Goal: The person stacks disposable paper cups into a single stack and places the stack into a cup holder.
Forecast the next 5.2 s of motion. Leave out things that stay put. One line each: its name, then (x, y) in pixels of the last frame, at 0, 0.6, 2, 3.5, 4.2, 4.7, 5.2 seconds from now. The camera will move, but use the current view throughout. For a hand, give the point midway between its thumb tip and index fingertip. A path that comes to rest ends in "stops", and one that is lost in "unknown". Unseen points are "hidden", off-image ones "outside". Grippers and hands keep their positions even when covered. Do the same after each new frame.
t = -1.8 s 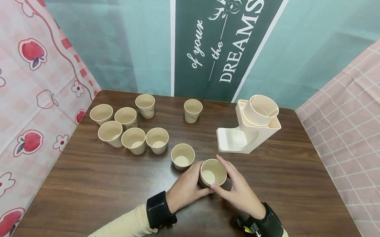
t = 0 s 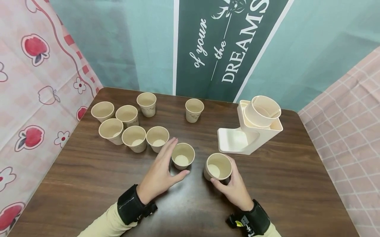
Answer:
beige paper cup: (183, 156) (183, 156) (182, 156) (214, 152) (226, 161) (224, 162) (221, 165)
left hand: (186, 156) (186, 155) (186, 157) (219, 153) (232, 160) (230, 162) (227, 165)

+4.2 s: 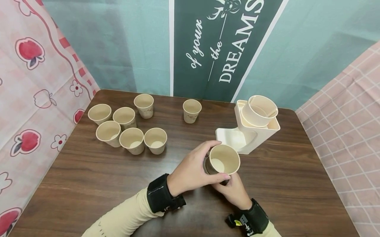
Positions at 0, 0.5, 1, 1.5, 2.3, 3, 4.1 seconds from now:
beige paper cup: (224, 161) (221, 162) (219, 166) (216, 168) stops
left hand: (230, 160) (228, 162) (225, 165) (222, 168) (221, 168) (220, 167) (198, 92)

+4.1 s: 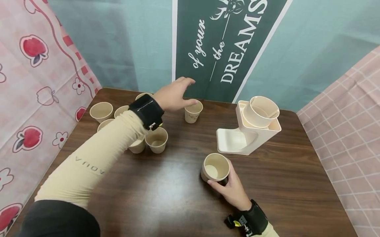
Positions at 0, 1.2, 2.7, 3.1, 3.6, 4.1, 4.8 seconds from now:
left hand: (200, 92) (201, 107) (202, 101) (201, 100) (200, 107) (203, 109) (207, 112)

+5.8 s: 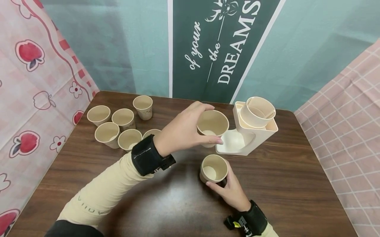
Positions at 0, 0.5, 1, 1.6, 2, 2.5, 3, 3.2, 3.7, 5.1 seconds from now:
beige paper cup: (212, 127) (222, 145) (222, 159) (221, 162) (219, 165) (216, 167) stops
left hand: (223, 125) (232, 144) (233, 159) (232, 163) (229, 165) (226, 167) stops

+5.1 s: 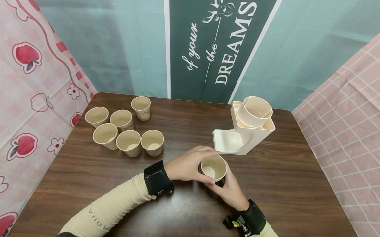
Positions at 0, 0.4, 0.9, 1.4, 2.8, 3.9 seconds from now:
left hand: (223, 169) (223, 168) (216, 160) (187, 139) (161, 142) (164, 139)

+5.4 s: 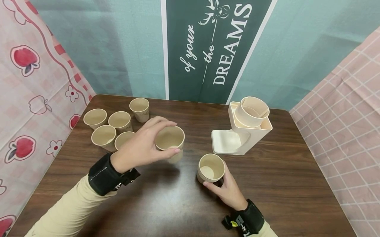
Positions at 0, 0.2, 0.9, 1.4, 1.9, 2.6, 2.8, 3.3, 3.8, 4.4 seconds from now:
beige paper cup: (170, 142) (176, 141) (198, 148) (210, 152) (213, 159) (214, 164) (214, 165) (213, 166) stops
left hand: (181, 139) (187, 139) (212, 147) (223, 151) (226, 159) (226, 165) (226, 166) (226, 167) stops

